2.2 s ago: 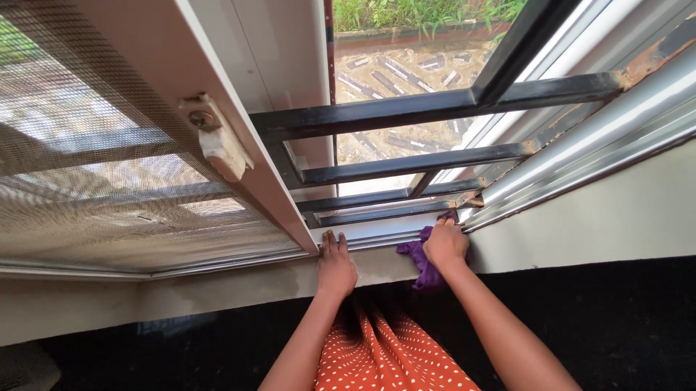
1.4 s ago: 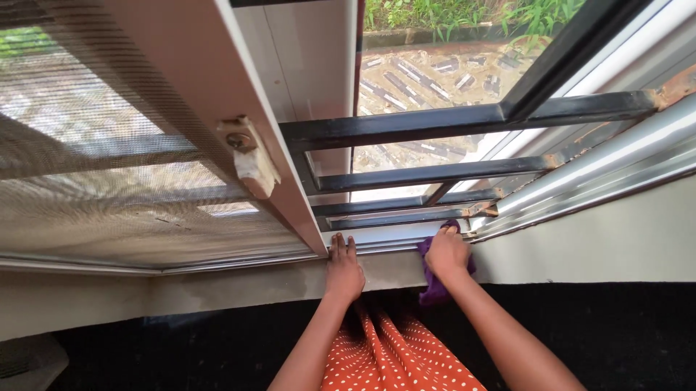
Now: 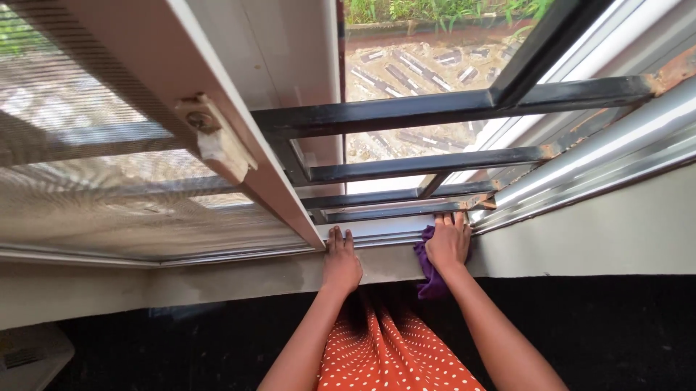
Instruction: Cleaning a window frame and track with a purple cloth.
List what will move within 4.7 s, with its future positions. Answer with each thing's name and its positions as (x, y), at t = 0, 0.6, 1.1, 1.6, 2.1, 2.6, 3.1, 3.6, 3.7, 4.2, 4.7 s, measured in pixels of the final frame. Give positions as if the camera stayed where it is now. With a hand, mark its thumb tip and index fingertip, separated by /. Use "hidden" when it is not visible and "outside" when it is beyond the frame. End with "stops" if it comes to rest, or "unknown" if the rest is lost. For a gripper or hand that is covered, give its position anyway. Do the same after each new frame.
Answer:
purple cloth: (427, 269) (426, 269) (421, 273) (413, 250) (430, 255) (426, 259) (422, 276) (406, 274) (416, 274) (409, 251) (423, 248)
right hand: (438, 238)/(438, 216) (435, 235)/(427, 222) (410, 238)/(394, 221) (422, 233)/(420, 218) (393, 243)/(375, 227) (389, 236)/(387, 225) (425, 237)/(424, 221) (398, 237)/(381, 219) (427, 231)/(415, 215) (349, 236)/(347, 231) (363, 237)/(348, 224)

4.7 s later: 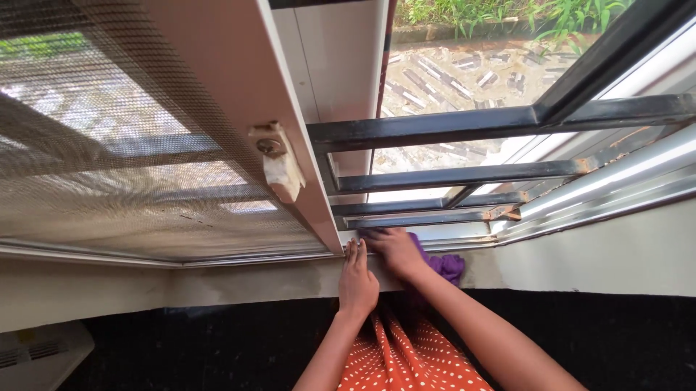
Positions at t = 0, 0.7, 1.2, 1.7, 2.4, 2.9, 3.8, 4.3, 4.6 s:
purple cloth: (440, 265) (442, 273) (420, 288) (457, 287) (441, 285) (427, 290) (400, 251) (435, 283) (379, 251)
left hand: (366, 270)/(359, 241) (369, 270)/(359, 238) (379, 259)/(366, 237) (375, 266)/(364, 240) (376, 270)/(363, 242) (370, 269)/(365, 241) (370, 272)/(364, 243) (362, 272)/(357, 248) (359, 277)/(354, 251)
right hand: (379, 251)/(365, 238) (397, 255)/(382, 235) (427, 246)/(410, 234) (399, 258)/(389, 238) (460, 243)/(465, 240) (433, 261)/(426, 248) (411, 265)/(396, 254) (392, 266)/(385, 257) (386, 264)/(377, 252)

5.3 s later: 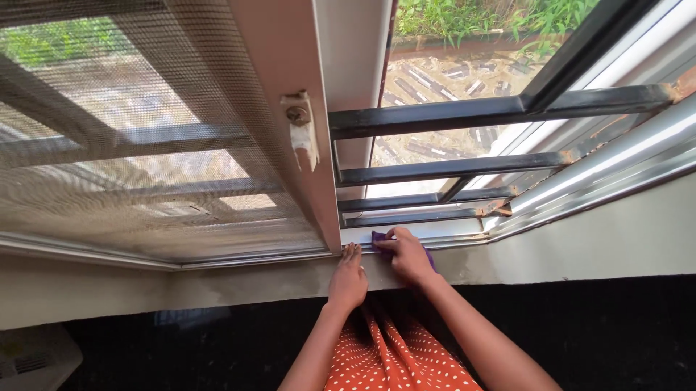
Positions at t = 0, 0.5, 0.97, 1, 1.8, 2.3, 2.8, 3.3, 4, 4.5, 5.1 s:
purple cloth: (383, 243) (436, 248) (423, 263) (423, 265) (400, 260) (418, 265) (432, 258) (421, 249) (413, 256) (437, 264) (392, 257)
left hand: (360, 267)/(356, 245) (408, 296)/(409, 278) (391, 262)/(387, 250) (392, 265)/(389, 255) (379, 248)/(392, 245) (403, 265)/(411, 257) (364, 260)/(366, 251) (360, 262)/(360, 249) (358, 257)/(361, 248) (352, 261)/(355, 249) (343, 271)/(348, 257)
right hand: (393, 252)/(378, 239) (445, 237)/(438, 215) (451, 249)/(446, 227) (449, 250)/(445, 228) (416, 254)/(415, 232) (424, 256)/(419, 243) (435, 250)/(443, 232) (389, 264)/(379, 237) (374, 261)/(369, 247) (443, 252)/(436, 242) (369, 263)/(362, 247)

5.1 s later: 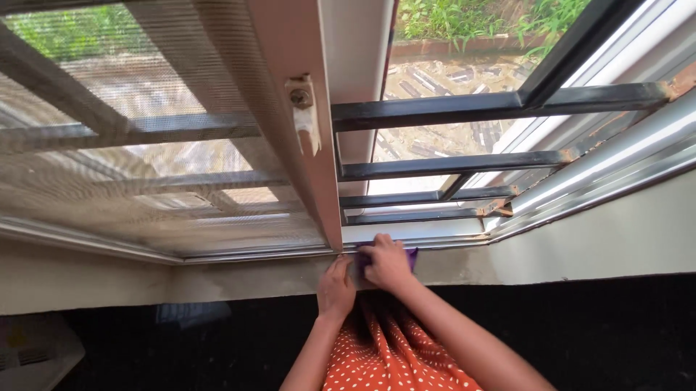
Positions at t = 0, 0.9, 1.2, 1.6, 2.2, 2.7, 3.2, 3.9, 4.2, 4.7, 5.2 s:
purple cloth: (394, 260) (418, 266) (424, 257) (411, 265) (415, 259) (425, 260) (439, 263) (425, 262) (414, 262) (434, 265) (398, 266)
left hand: (345, 272)/(350, 259) (360, 267)/(364, 245) (371, 268)/(374, 245) (366, 270)/(371, 248) (370, 269)/(372, 251) (371, 269)/(370, 251) (373, 269)/(371, 249) (372, 269)/(371, 248) (362, 268)/(361, 248) (364, 269)/(358, 250) (367, 263)/(360, 257)
right hand: (371, 264)/(363, 249) (423, 260)/(419, 246) (423, 257)/(421, 241) (415, 257)/(412, 242) (413, 264)/(409, 242) (429, 266)/(435, 249) (444, 256)/(446, 250) (432, 255)/(440, 238) (381, 263)/(380, 245) (450, 254)/(442, 241) (405, 259)/(398, 245)

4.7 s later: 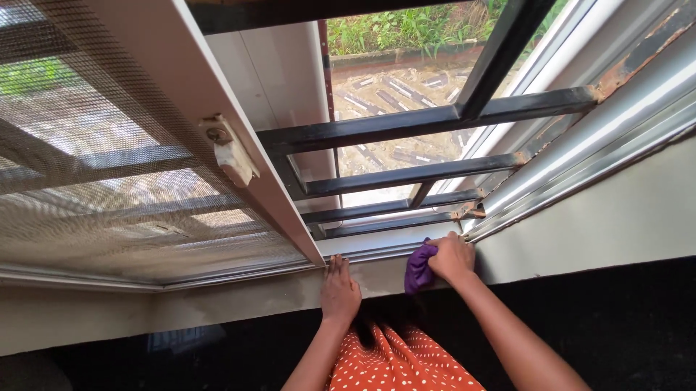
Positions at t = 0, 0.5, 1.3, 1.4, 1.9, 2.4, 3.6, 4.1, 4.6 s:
purple cloth: (420, 267) (384, 272) (403, 267) (415, 266) (372, 263) (384, 261) (399, 268) (379, 270) (402, 268)
right hand: (434, 255)/(426, 243) (390, 264)/(383, 250) (413, 268)/(410, 246) (433, 264)/(432, 243) (381, 270)/(371, 252) (381, 265)/(393, 241) (402, 266)/(401, 250) (377, 279)/(375, 257) (400, 279)/(399, 259)

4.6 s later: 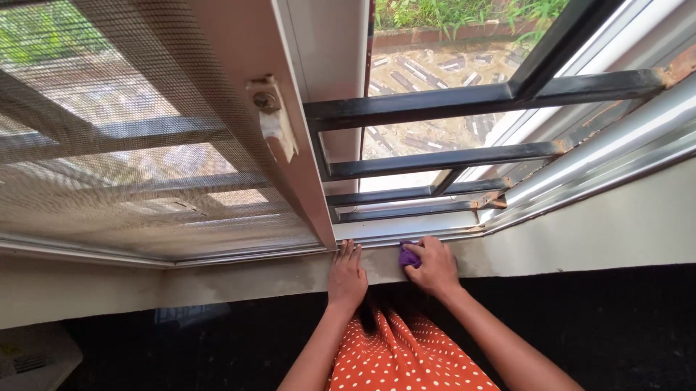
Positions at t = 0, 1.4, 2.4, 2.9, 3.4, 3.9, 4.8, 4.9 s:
purple cloth: (411, 256) (373, 257) (375, 261) (392, 256) (434, 253) (429, 258) (449, 253) (449, 252)
left hand: (359, 267)/(357, 244) (354, 261)/(355, 247) (347, 264)/(351, 249) (367, 265)/(366, 247) (370, 264)/(367, 247) (367, 256)/(367, 249) stops
right hand: (409, 267)/(409, 247) (368, 262)/(369, 250) (377, 263)/(380, 245) (383, 258)/(389, 241) (435, 247)/(445, 233) (430, 251)/(435, 234) (451, 248)/(462, 229) (449, 249)/(459, 229)

